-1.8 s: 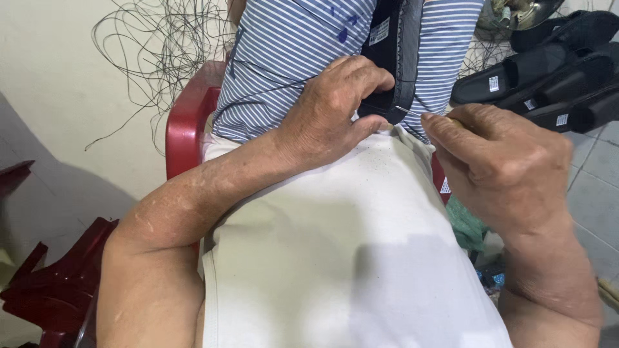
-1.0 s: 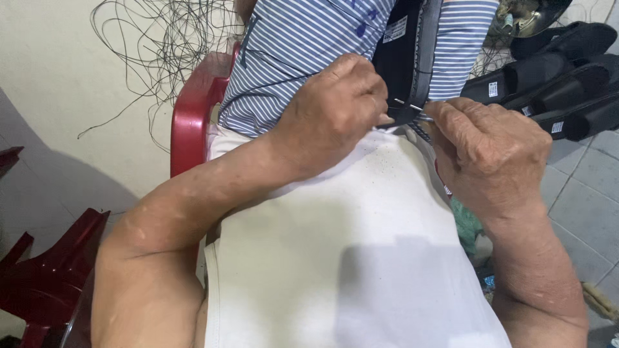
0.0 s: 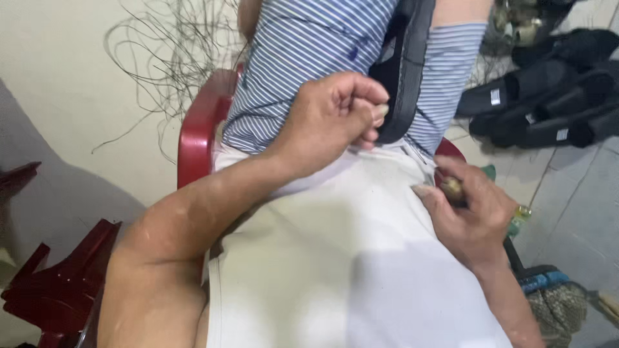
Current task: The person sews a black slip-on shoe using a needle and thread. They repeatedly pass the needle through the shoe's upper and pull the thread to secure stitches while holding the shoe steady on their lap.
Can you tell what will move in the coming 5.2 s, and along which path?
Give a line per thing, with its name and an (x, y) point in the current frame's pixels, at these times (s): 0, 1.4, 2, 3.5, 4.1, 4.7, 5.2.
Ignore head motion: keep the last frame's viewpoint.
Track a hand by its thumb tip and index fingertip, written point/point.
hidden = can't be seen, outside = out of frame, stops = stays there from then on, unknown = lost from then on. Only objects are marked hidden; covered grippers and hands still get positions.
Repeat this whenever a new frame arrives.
black slip-on sandal: (403, 58) (396, 61) (396, 61) (401, 35) (385, 76) stops
wooden-handled stitching awl: (445, 182) (570, 81) (458, 144) (441, 129) (440, 160) (425, 160) (417, 147)
black stitching thread: (414, 145) (381, 30) (418, 111) (396, 101) (251, 87) (306, 57) (306, 57)
left hand: (376, 108)/(386, 102) (373, 110)/(362, 129) (361, 137)/(356, 120) (396, 143)/(386, 118) (119, 46)/(110, 60) (380, 155)/(376, 124) (378, 150)/(378, 120)
right hand: (416, 184)/(439, 162) (514, 65)/(521, 63) (423, 135)/(416, 122) (406, 105)/(411, 124) (432, 162)/(435, 133) (415, 158)/(413, 149) (418, 143)/(404, 143)

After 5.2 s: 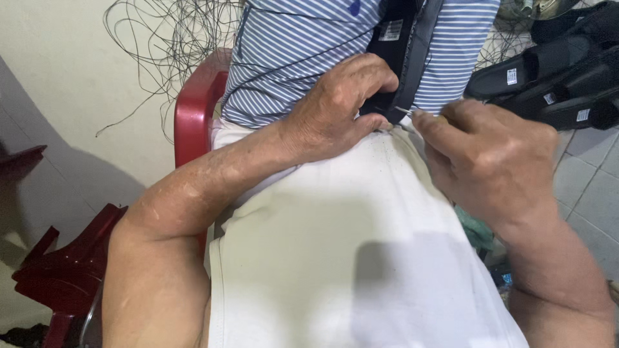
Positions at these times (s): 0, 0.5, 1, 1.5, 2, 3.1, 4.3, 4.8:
wooden-handled stitching awl: (432, 122) (429, 123) (431, 127) (472, 165) (507, 182) (480, 149) outside (482, 115)
black stitching thread: (309, 21) (320, 55) (298, 61) (313, 8) (418, 124) (420, 147) (350, 44) (427, 106)
left hand: (390, 127)/(390, 90) (382, 123)/(379, 125) (386, 119)/(381, 120) (386, 95)/(385, 84) (391, 87)/(381, 105) (403, 97)/(384, 118) (323, 61)/(326, 73) (383, 136)/(387, 133)
right hand: (433, 117)/(419, 118) (421, 113)/(421, 113) (414, 128)/(425, 112) (438, 163)/(461, 138) (449, 181)/(451, 181) (426, 159)/(424, 157) outside (454, 117)/(425, 94)

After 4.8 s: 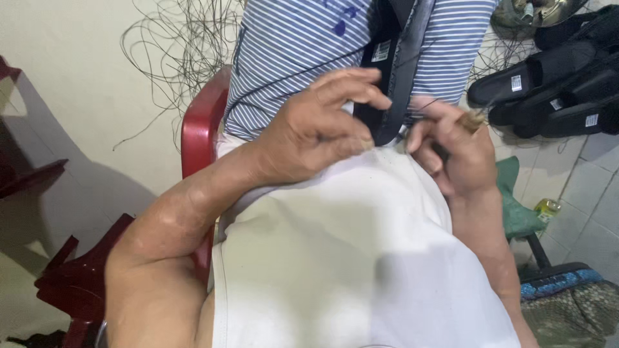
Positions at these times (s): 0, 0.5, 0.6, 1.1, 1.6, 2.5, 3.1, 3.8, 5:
black slip-on sandal: (396, 56) (396, 56) (395, 48) (391, 51) (394, 52) (393, 51) (396, 52) (400, 47) (401, 44)
wooden-handled stitching awl: (470, 122) (483, 117) (481, 123) (425, 136) (437, 132) (423, 122) (422, 130) (453, 133) hidden
black stitching thread: (418, 114) (411, 111) (409, 120) (338, 107) (291, 92) (264, 98) (264, 102) (406, 137) (313, 81)
left hand: (367, 146)/(372, 143) (390, 112)/(403, 109) (403, 130)/(396, 128) (221, 51)/(183, 37) (388, 141)/(384, 100) (374, 127)/(358, 124) (375, 124)/(369, 131) (384, 107)/(377, 121) (261, 61)/(242, 31)
right hand: (442, 125)/(415, 102) (432, 116)/(441, 138) (435, 113)/(437, 138) (418, 136)/(422, 125) (436, 129)/(430, 120) (413, 116)/(416, 115) (417, 128)/(415, 118) (405, 147)/(415, 151) unknown

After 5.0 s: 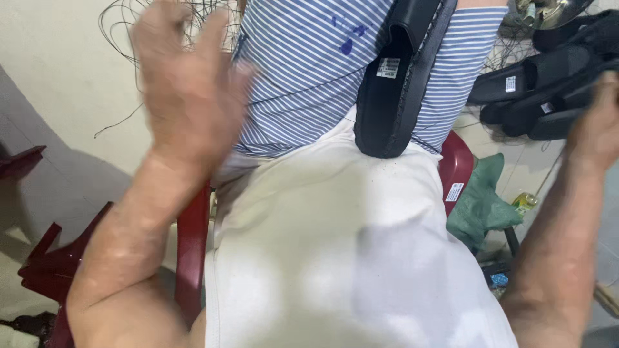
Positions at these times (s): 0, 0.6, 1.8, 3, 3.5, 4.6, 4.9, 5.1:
wooden-handled stitching awl: hidden (487, 113) (441, 146) (424, 135) (471, 191) (511, 101) (560, 105) (582, 107)
black stitching thread: (309, 90) (331, 71) (293, 84) (257, 100) (426, 151) (417, 146) (326, 81) (433, 136)
left hand: (255, 70)/(235, 39) (374, 106)/(376, 134) (389, 157)/(390, 113) (372, 114)/(372, 115) (387, 118)/(392, 104) (380, 123)/(371, 141) (283, 87)/(275, 71) (301, 87)/(279, 20)

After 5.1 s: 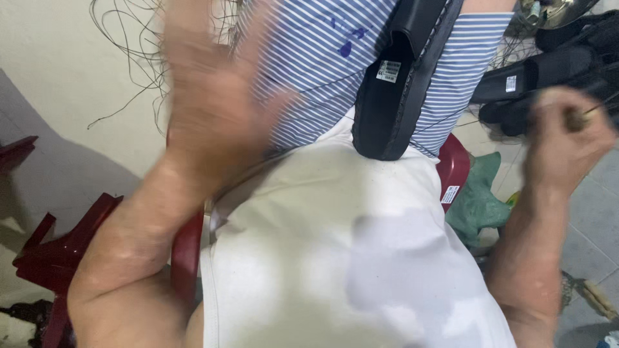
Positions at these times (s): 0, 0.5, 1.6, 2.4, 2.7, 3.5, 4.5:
wooden-handled stitching awl: (578, 118) (493, 110) (438, 150) (423, 138) (428, 138) (477, 198) (436, 159)
black stitching thread: (430, 140) (422, 113) (378, 131) (378, 131) (370, 127) (425, 152) (388, 147)
left hand: (298, 92)/(277, 25) (380, 108)/(372, 138) (383, 155)/(383, 110) (380, 152)/(383, 111) (370, 142)/(370, 155) (387, 119)/(389, 112) (383, 131)/(365, 162)
right hand: (550, 95)/(546, 98) (466, 125)/(454, 140) (431, 147)/(434, 142) (407, 127)/(404, 130) (423, 130)/(419, 126) (465, 192)/(467, 184) (393, 152)/(388, 138)

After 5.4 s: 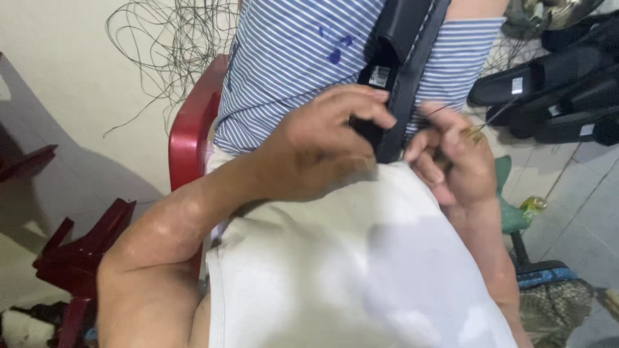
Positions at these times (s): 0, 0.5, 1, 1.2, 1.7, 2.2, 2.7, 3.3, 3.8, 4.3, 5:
black slip-on sandal: (400, 72) (395, 74) (392, 72) (392, 72) (398, 70) (389, 67) (398, 66) (402, 58) (401, 65) stops
wooden-handled stitching awl: (474, 132) (483, 146) (432, 147) (427, 144) (431, 140) (414, 131) (418, 135) (458, 165) (498, 141) (599, 38) (492, 115)
black stitching thread: (433, 112) (423, 127) (288, 111) (351, 124) (351, 124) (329, 113) (349, 117) (408, 143) (424, 131) (417, 128) (418, 97)
left hand: (369, 156)/(365, 158) (389, 132)/(393, 136) (142, 74)/(117, 76) (341, 151)/(330, 99) (381, 153)/(383, 104) (353, 126)/(348, 131) (359, 122)/(362, 122) (359, 116)/(366, 111) (365, 133)/(340, 149) (328, 114)/(325, 135) (364, 108)/(374, 129)
right hand: (452, 135)/(425, 114) (436, 142)/(439, 157) (430, 149)/(425, 139) (426, 146)/(418, 137) (443, 127)/(430, 142) (404, 122)/(408, 124) (412, 129)/(409, 121) (408, 164)/(432, 138) (448, 161)/(426, 139) (547, 37)/(552, 35) (473, 114)/(453, 100)

